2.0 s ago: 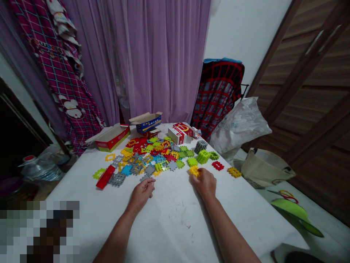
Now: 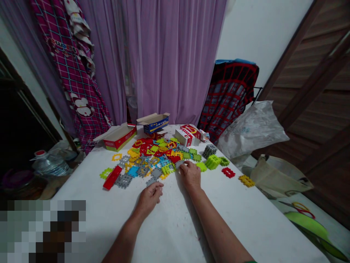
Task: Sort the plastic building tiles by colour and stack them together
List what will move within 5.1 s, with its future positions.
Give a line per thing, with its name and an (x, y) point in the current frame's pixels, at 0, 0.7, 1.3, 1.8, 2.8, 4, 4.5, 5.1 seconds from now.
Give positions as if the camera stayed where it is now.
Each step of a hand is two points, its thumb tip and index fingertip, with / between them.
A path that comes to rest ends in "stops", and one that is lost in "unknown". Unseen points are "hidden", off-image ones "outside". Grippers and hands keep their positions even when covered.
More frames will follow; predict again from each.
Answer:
left hand: (163, 188)/(163, 187) (148, 176)/(150, 179) (142, 170)/(141, 164) (142, 170)/(142, 165) (141, 170)/(143, 166) (151, 175)/(153, 171) (156, 178)/(157, 175) (154, 176)/(157, 174)
right hand: (181, 168)/(179, 167) (186, 147)/(190, 149) (166, 146)/(171, 147) (171, 150)/(172, 149) (173, 159)/(172, 157) (170, 182)/(167, 179) (169, 182)/(165, 179) (170, 181)/(166, 173)

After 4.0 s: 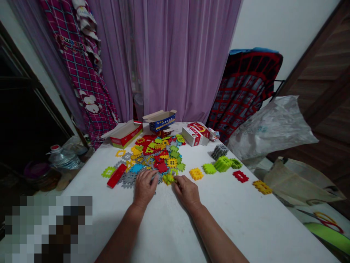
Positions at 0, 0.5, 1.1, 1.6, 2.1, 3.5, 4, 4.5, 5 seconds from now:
green tile with square hole: (168, 178) (167, 178) (167, 179) (167, 179) (167, 179) (169, 176) (173, 177) (234, 165) (234, 163)
left hand: (155, 175)/(158, 171) (161, 178)/(162, 175) (159, 176)/(162, 174) (159, 177)/(163, 171) (162, 180)/(164, 173) (166, 176)/(163, 180) (166, 175)/(165, 179) (162, 174)/(162, 176) (161, 174)/(161, 177)
right hand: (176, 183)/(173, 179) (174, 183)/(171, 180) (176, 182)/(171, 174) (174, 184)/(170, 177) (175, 182)/(173, 178) (171, 184)/(174, 180) (177, 181)/(180, 178) (229, 165)/(232, 167) (228, 164)/(231, 164)

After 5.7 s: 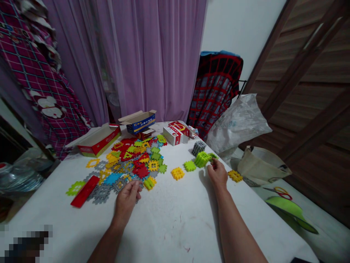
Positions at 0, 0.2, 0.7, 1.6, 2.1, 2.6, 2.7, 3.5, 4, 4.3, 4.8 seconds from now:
left hand: (139, 182)/(141, 184) (140, 182)/(141, 184) (142, 182)/(142, 184) (141, 182)/(142, 185) (142, 182)/(142, 185) (142, 182)/(143, 185) (142, 182)/(143, 185) (140, 181)/(141, 184) (108, 182)/(116, 185) (109, 182)/(118, 184) (110, 181)/(119, 183)
right hand: (210, 164)/(211, 159) (211, 165)/(210, 160) (208, 165)/(208, 160) (207, 162)/(212, 157) (198, 159)/(209, 155) (198, 159)/(209, 155) (198, 158)/(209, 155) (201, 164)/(201, 162) (162, 175)/(160, 175) (164, 159)/(162, 155) (160, 156)/(160, 155)

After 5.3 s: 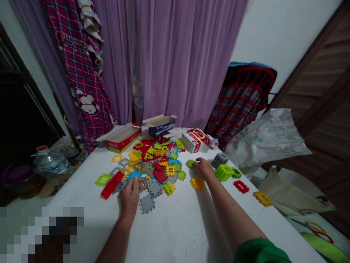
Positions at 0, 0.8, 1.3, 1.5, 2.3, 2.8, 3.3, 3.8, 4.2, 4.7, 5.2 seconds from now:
green plastic tile: (177, 167) (180, 167) (184, 166) (185, 166) (199, 167) hidden hidden hidden hidden hidden (206, 178)
right hand: (196, 162)/(196, 160) (181, 166)/(180, 166) (189, 167)/(192, 167) (184, 169)/(190, 169) (194, 165)/(200, 165) (192, 167)/(197, 165) (190, 166)/(197, 164) (193, 165)/(199, 163) (200, 170)/(194, 170) (198, 166)/(192, 161) (195, 166)/(185, 155)

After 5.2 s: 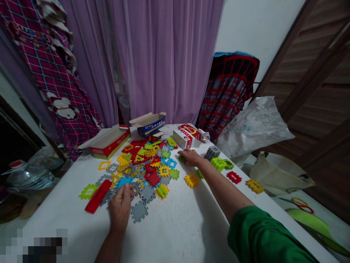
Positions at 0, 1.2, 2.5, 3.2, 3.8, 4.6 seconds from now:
green plastic tile: (166, 154) (165, 154) (166, 155) (174, 164) (176, 165) (185, 157)
left hand: (128, 184)/(133, 189) (178, 167)/(174, 156) (166, 159)/(166, 155) (172, 159)/(171, 158) (172, 170)/(175, 160) (185, 162)/(182, 155)
right hand: (188, 163)/(178, 153) (195, 192)/(193, 199) (198, 184)/(196, 191) stops

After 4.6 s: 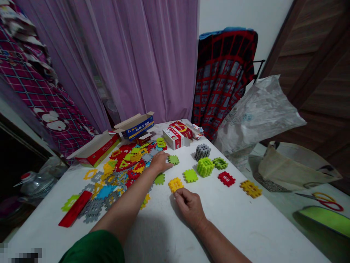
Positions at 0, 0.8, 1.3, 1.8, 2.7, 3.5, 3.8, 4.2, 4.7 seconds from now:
green plastic tile: (160, 179) (160, 179) (160, 178) (159, 169) (162, 165) (173, 159) stops
left hand: (172, 165)/(170, 157) (172, 166)/(168, 159) (161, 182)/(161, 175) (158, 165)/(159, 167) (160, 171)/(158, 164) (172, 163)/(169, 158) (172, 164)/(168, 158) (159, 168)/(159, 163) (141, 205)/(145, 204)
right hand: (176, 194)/(175, 201) (176, 194)/(174, 202) (175, 195)/(175, 202) (175, 195)/(174, 200) (175, 195)/(174, 201) (175, 194)/(174, 201) (176, 194)/(175, 202) (177, 193)/(178, 202) (159, 212)/(166, 221)

